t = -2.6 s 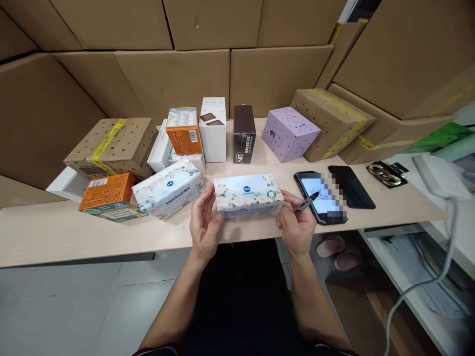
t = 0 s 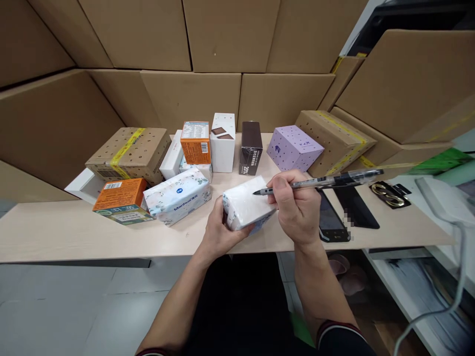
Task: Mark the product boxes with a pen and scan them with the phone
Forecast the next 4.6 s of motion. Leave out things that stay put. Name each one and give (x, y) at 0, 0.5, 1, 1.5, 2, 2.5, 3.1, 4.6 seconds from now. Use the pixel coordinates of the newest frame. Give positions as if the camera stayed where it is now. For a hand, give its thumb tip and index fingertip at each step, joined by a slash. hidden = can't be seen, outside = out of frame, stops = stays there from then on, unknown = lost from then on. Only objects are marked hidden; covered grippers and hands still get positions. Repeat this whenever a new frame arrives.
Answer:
black and clear pen: (319, 182) (305, 183) (312, 182) (284, 199) (279, 205) stops
rugged black scanner phone: (331, 220) (331, 220) (331, 220) (331, 220) (331, 220) (320, 213) (336, 244) (304, 251)
left hand: (253, 223)/(236, 197) (252, 224)/(236, 198) (253, 223)/(236, 197) (252, 220)/(223, 181) (241, 220)/(214, 190) (247, 249)/(252, 243) (288, 228)/(295, 200) (277, 214)/(313, 212)
right hand: (276, 178)/(269, 191) (265, 181)/(262, 195) (270, 179)/(265, 193) (286, 198)/(273, 183) (290, 203)/(289, 186) (309, 221)/(333, 205) (310, 256)/(363, 224) (286, 256)/(335, 224)

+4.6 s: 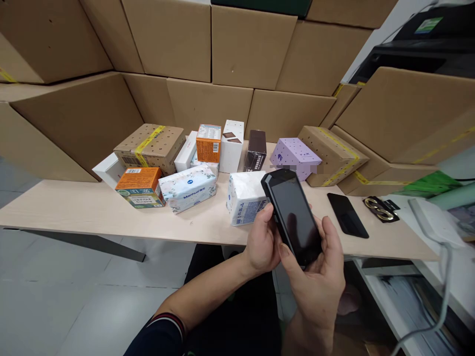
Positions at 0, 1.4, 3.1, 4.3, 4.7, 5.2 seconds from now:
floral white-and-blue tissue pack: (246, 198) hidden (182, 161) stops
rugged black scanner phone: (292, 217) (312, 218) (317, 220) stops
purple dotted box: (295, 157) (295, 157) hidden (252, 197) stops
right hand: (280, 244)/(323, 218) (304, 229)/(326, 219) unknown

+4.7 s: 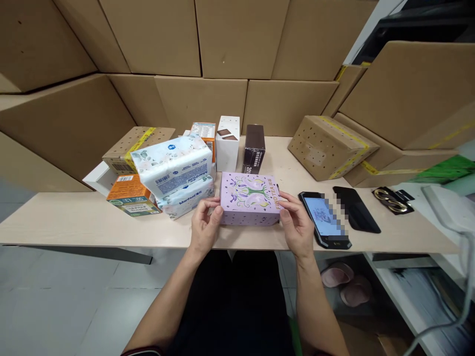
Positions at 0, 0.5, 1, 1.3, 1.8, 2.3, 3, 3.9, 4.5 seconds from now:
purple dotted box: (250, 199) (251, 201) (254, 205) (253, 203) (252, 201) (253, 200) (251, 197) (265, 206) (258, 187)
left hand: (219, 208)/(219, 207) (223, 222)/(216, 195) (227, 227)/(218, 201) (226, 226)/(218, 205) (225, 222)/(216, 210) (228, 225)/(222, 216) (242, 229)/(224, 212) (251, 240)/(243, 205) (251, 221)/(238, 190)
right hand: (281, 212)/(278, 203) (279, 220)/(290, 199) (284, 220)/(291, 202) (283, 221)/(288, 203) (280, 220)/(289, 201) (275, 223)/(285, 202) (265, 221)/(279, 195) (264, 227)/(267, 203) (260, 218)/(262, 201)

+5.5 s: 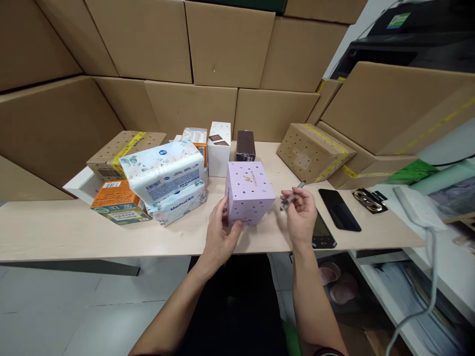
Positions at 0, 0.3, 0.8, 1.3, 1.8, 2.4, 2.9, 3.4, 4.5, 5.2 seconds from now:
black and clear pen: (292, 196) (328, 185) (311, 174) (310, 175) (299, 175) (300, 175) (295, 196) (263, 218) hidden hidden
rugged black scanner phone: (321, 229) (321, 229) (321, 229) (321, 229) (321, 229) (321, 229) (321, 229) (321, 229) (307, 219) (280, 244)
purple dotted box: (249, 193) (250, 192) (246, 191) (245, 191) (243, 192) (244, 191) (249, 192) (249, 190) (238, 188) (238, 188)
left hand: (239, 222)/(228, 196) (239, 220)/(229, 197) (240, 220)/(231, 197) (240, 222)/(230, 198) (240, 221)/(231, 197) (240, 221)/(231, 197) (240, 220)/(229, 198) (238, 218)/(229, 197) (227, 222)/(223, 209) (248, 207)/(266, 212)
right hand: (288, 197)/(294, 191) (328, 176)/(309, 173) (272, 169)/(265, 179) (271, 171)/(265, 182) (265, 173)/(262, 185) (267, 173)/(263, 185) (281, 186)/(277, 178) (270, 206)/(262, 201) (292, 229)/(323, 212) (263, 246)/(300, 223)

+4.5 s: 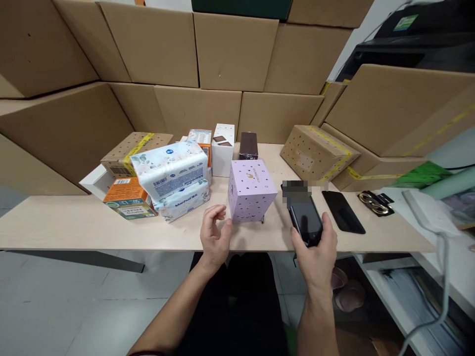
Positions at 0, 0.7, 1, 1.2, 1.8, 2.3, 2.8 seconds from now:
rugged black scanner phone: (304, 215) (266, 226) (262, 222) (260, 221) (252, 214) (262, 212) (302, 218)
left hand: (229, 219)/(225, 207) (248, 203)/(265, 209) (248, 203)/(265, 198) (246, 202)/(264, 198) (248, 199)/(263, 198) (247, 204)/(267, 200) (242, 226)/(244, 219)
right hand: (293, 228)/(324, 212) (262, 243)/(298, 220) (260, 242)/(298, 221) (260, 242)/(299, 219) (258, 239)/(297, 217) (267, 236)/(311, 217) (299, 229)/(329, 216)

